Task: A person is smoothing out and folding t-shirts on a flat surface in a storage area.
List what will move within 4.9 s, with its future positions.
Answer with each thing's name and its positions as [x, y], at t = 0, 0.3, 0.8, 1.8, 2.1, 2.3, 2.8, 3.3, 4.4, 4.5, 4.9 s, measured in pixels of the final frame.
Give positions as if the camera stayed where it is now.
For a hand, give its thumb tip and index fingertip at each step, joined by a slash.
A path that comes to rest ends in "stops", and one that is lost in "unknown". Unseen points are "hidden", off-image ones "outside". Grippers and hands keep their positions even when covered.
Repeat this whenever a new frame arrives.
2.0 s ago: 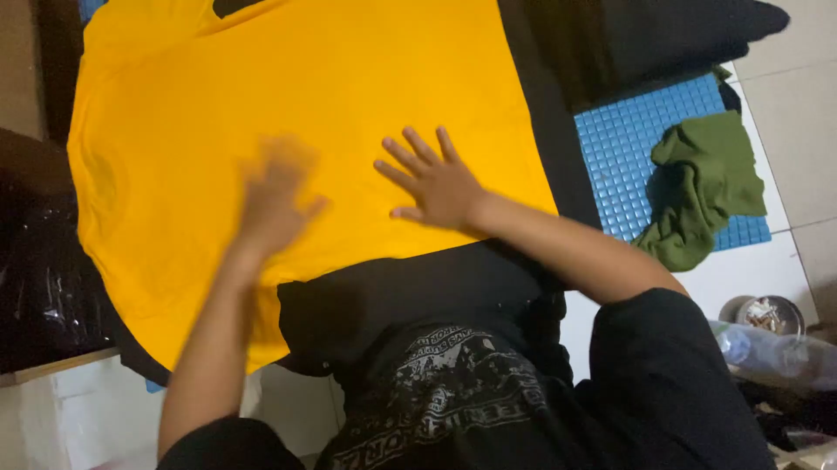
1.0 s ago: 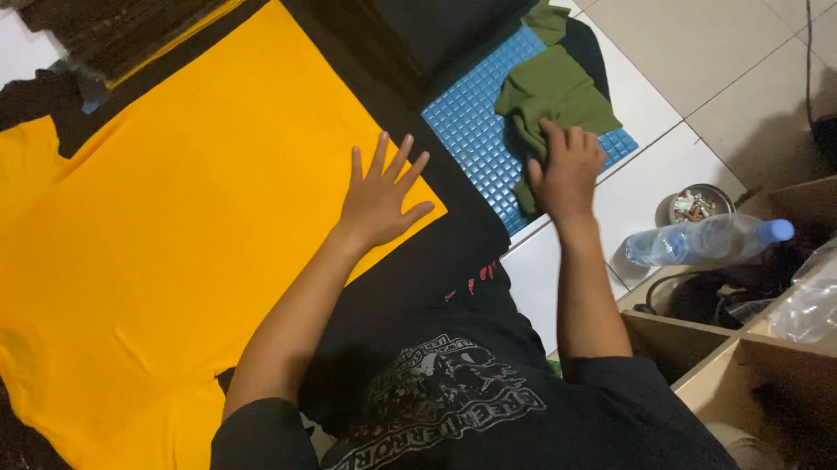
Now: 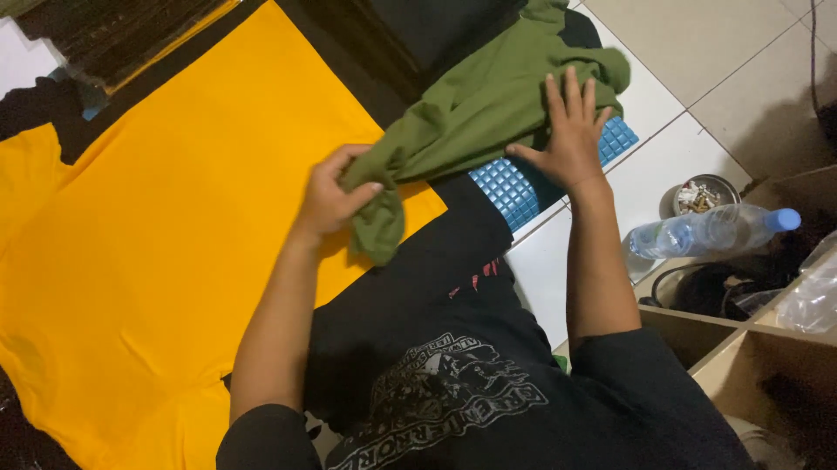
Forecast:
olive green t-shirt: [481, 111] [427, 143] [405, 149] [266, 202] [292, 189] [290, 190] [223, 196] [215, 202] [218, 213] [234, 189] [218, 209]
left hand: [380, 183]/[377, 155] [245, 197]/[246, 180] [239, 228]/[225, 210] [263, 240]/[222, 196] [280, 231]/[253, 195] [261, 237]/[251, 204] [37, 246]/[21, 236] [192, 291]/[103, 281] outside unknown
right hand: [506, 150]/[547, 74] [547, 137]/[532, 90] [519, 147]/[511, 122] [276, 162]/[272, 175] [232, 159]/[186, 93] [243, 133]/[199, 124] [315, 64]/[306, 50] [333, 162]/[290, 111] [297, 33]/[303, 20] outside [325, 176]/[328, 143]

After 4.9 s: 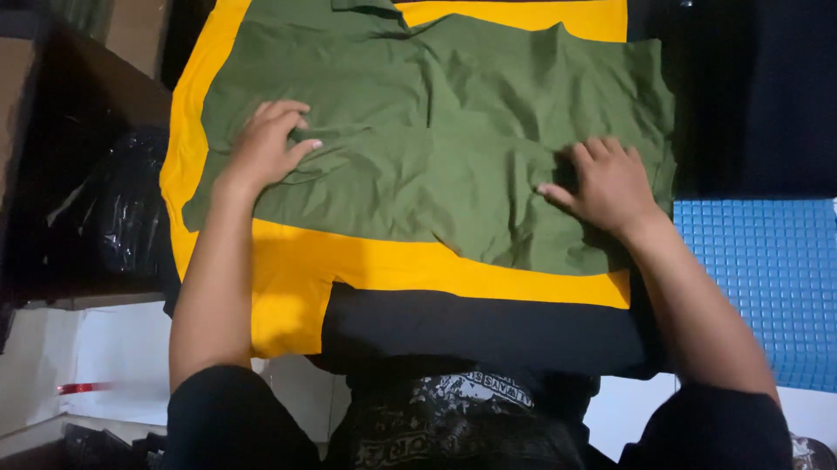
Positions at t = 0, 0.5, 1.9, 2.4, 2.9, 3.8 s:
olive green t-shirt: [438, 137] [402, 184] [325, 154] [329, 159] [355, 157] [384, 148]
left hand: [316, 143]/[303, 125] [217, 299]/[212, 275] [176, 226]/[169, 225] [174, 230]/[158, 205] [179, 228]/[166, 225] [164, 62]/[163, 64]
right hand: [546, 184]/[572, 158] [604, 356]/[607, 339] unknown

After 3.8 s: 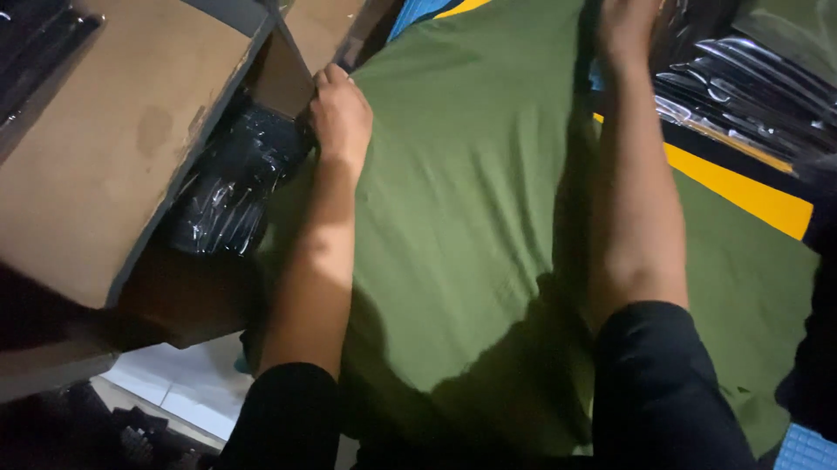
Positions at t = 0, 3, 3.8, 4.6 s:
olive green t-shirt: [510, 235] [522, 225] [516, 252] [528, 237]
left hand: [346, 80]/[345, 82] [362, 81]/[357, 84] [357, 69]/[358, 73] [351, 65]/[346, 65]
right hand: [592, 13]/[602, 10] [526, 50]/[545, 19] [785, 213]/[794, 207] [710, 244]/[740, 211]

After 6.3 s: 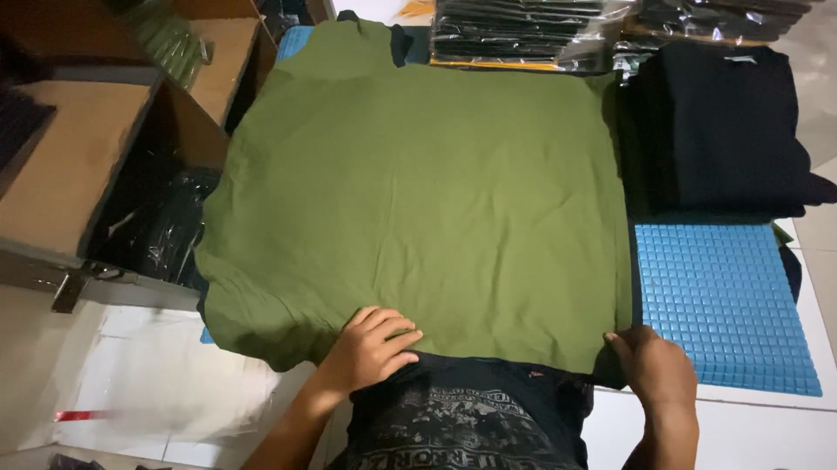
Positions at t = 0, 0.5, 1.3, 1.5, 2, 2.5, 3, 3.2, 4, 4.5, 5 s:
olive green t-shirt: [425, 209] [427, 209] [421, 213] [422, 211] [412, 209] [404, 206] [408, 207] [411, 212] [407, 208] [416, 203] [410, 201]
left hand: [417, 354]/[418, 336] [243, 312]/[212, 314] [194, 321]/[191, 330] [197, 324]/[187, 320] [224, 346]/[223, 328] [202, 317]/[202, 330] [213, 334]/[226, 326] [211, 344]/[222, 331] [225, 352]/[231, 344] [216, 303]/[206, 317] [292, 211]/[270, 188]
right hand: [611, 336]/[625, 344] [604, 349]/[635, 361] [641, 354]/[631, 339] [646, 354]/[639, 336] [645, 357]/[660, 348] [527, 318]/[537, 275] [422, 333]/[415, 301] [352, 393]/[320, 378] [294, 371]/[303, 360] [317, 291]/[307, 249] [467, 195]/[477, 160]

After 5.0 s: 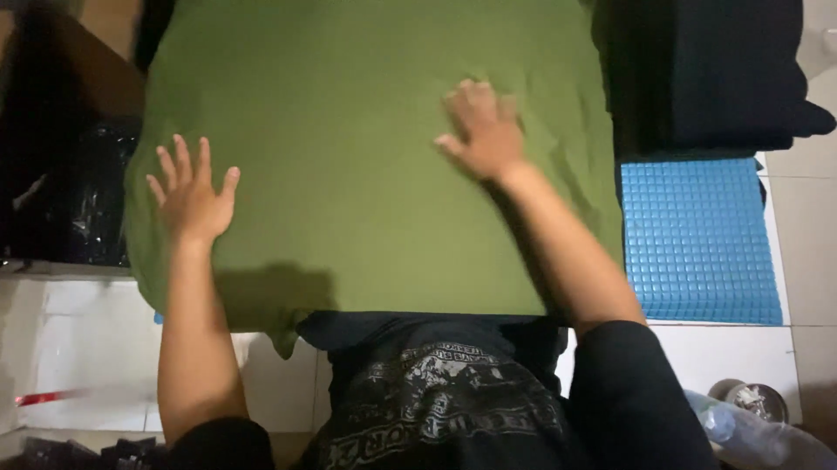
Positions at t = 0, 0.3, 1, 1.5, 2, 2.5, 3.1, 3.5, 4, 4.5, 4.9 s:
olive green t-shirt: [373, 150] [368, 145] [377, 139] [375, 144] [376, 136] [382, 137] [404, 146] [403, 145] [388, 154] stops
left hand: [234, 170]/[202, 143] [250, 154]/[209, 129] [286, 60]/[252, 30] [293, 22]/outside [319, 61]/[304, 17] [226, 114]/[188, 84] [265, 235]/[227, 206] [361, 310]/[350, 255] [323, 325]/[328, 302] [338, 326]/[332, 318] [339, 308]/[331, 306]
right hand: [437, 141]/[447, 97] [534, 97]/[562, 65] [528, 41]/[547, 8] [507, 6]/outside [442, 63]/[452, 17] [542, 99]/[567, 65] [603, 249]/[615, 211] [528, 275]/[534, 239] [507, 275]/[528, 261] [391, 328]/[381, 294] [392, 324]/[409, 307]

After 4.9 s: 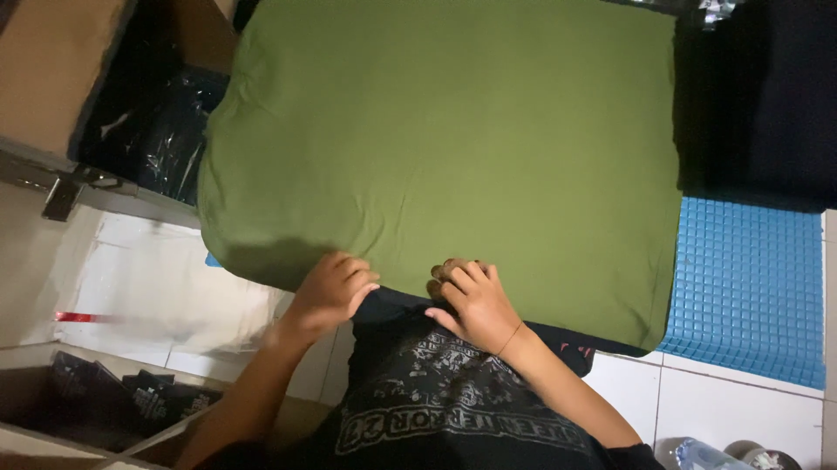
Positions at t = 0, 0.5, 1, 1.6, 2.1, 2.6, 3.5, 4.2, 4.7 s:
olive green t-shirt: [451, 146] [449, 144] [447, 147] [443, 156] [436, 140] [461, 85] [465, 82] [449, 83] [451, 81]
left hand: [376, 284]/[370, 280] [374, 279]/[370, 272] [366, 257]/[360, 261] [285, 290]/[263, 267] [160, 224]/[171, 192] [173, 40]/[180, 37] [218, 53]/[223, 55] [187, 110]/[189, 123] [196, 125]/[199, 131]
right hand: [425, 310]/[444, 297] [424, 294]/[439, 294] [449, 276]/[445, 260] [692, 342]/[664, 293] [712, 282]/[699, 256] [708, 83]/[730, 72] [674, 166]/[712, 140] [675, 186]/[700, 164] [672, 204]/[701, 184]

